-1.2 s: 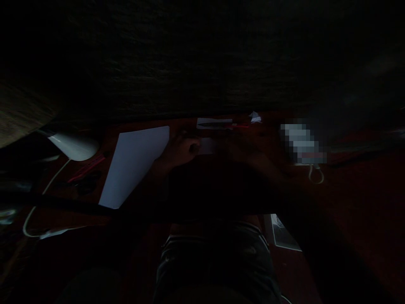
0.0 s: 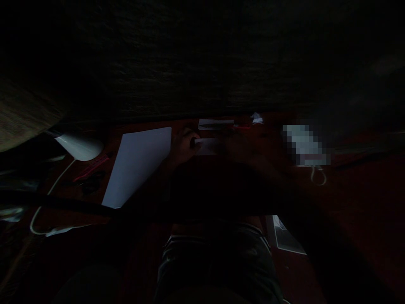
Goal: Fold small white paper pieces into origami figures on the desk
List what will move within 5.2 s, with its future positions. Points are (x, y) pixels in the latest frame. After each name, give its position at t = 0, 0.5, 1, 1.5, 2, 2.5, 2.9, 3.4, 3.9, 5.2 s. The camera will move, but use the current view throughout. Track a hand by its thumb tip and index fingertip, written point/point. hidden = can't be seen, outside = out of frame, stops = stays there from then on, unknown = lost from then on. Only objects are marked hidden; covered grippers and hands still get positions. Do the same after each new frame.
small folded white paper: (211, 147) (212, 152) (213, 155) (213, 150) (213, 150) (211, 149) (217, 147) (219, 148) (217, 148) (214, 147)
left hand: (200, 144)/(199, 140) (203, 139)/(203, 137) (204, 140)/(201, 143) (202, 137)/(199, 141) (205, 142)/(203, 143) (204, 138)/(198, 141) (201, 136)/(195, 140) (205, 141)/(207, 139) (214, 153)/(216, 142) (210, 151)/(210, 145)
right hand: (215, 148)/(210, 137) (214, 143)/(213, 143) (214, 145)/(212, 148) (213, 140)/(216, 147) (213, 139)/(217, 145) (212, 139)/(215, 144) (218, 138)/(222, 142) (221, 138)/(222, 140) unknown

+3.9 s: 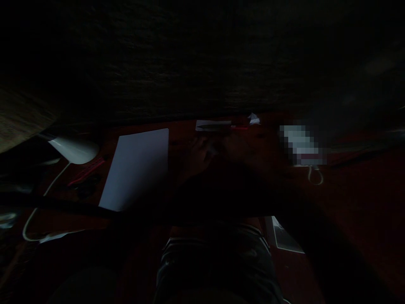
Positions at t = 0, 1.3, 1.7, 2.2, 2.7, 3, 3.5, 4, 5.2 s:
left hand: (211, 154)/(213, 143) (208, 153)/(208, 146) (206, 150)/(206, 145) (204, 148)/(200, 145) (204, 149)/(193, 146) (204, 149)/(199, 140) (204, 150)/(207, 142) (204, 149)/(206, 143) (205, 147)/(204, 145)

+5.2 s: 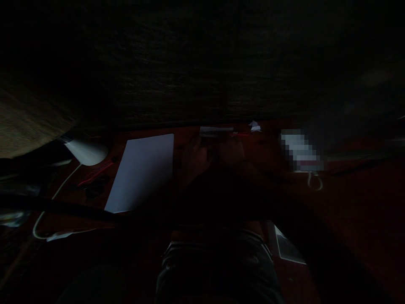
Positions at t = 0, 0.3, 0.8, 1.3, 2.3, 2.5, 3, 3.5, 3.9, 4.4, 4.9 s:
left hand: (209, 152)/(207, 150) (205, 151)/(204, 149) (201, 150)/(199, 151) (199, 150)/(196, 151) (200, 152)/(194, 144) (200, 152)/(198, 145) (202, 151)/(201, 148) (204, 154)/(202, 147) (201, 149)/(201, 145) (196, 137)/(192, 139) (202, 143)/(200, 143)
right hand: (216, 148)/(214, 147) (218, 146)/(217, 145) (226, 143)/(226, 145) (229, 144)/(229, 144) (221, 146)/(226, 142) (218, 148)/(220, 143) (215, 152)/(216, 146) (219, 154)/(215, 146) (216, 151)/(216, 150) (216, 142)/(217, 147) (217, 146)/(215, 148)

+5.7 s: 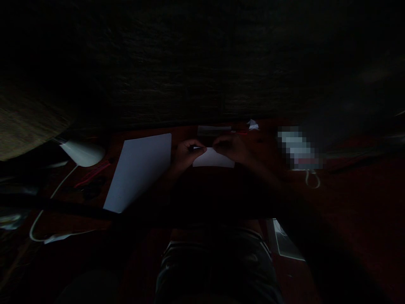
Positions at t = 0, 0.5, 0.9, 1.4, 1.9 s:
small folded white paper: (213, 157) (211, 157) (203, 151) (199, 145) (211, 156)
left hand: (206, 149)/(203, 150) (204, 148)/(199, 150) (193, 142)/(190, 144) (188, 138)/(183, 140) (195, 142)/(197, 145)
right hand: (215, 149)/(212, 150) (216, 148)/(214, 148) (221, 143)/(220, 144) (224, 135)/(225, 135) (218, 143)/(219, 144)

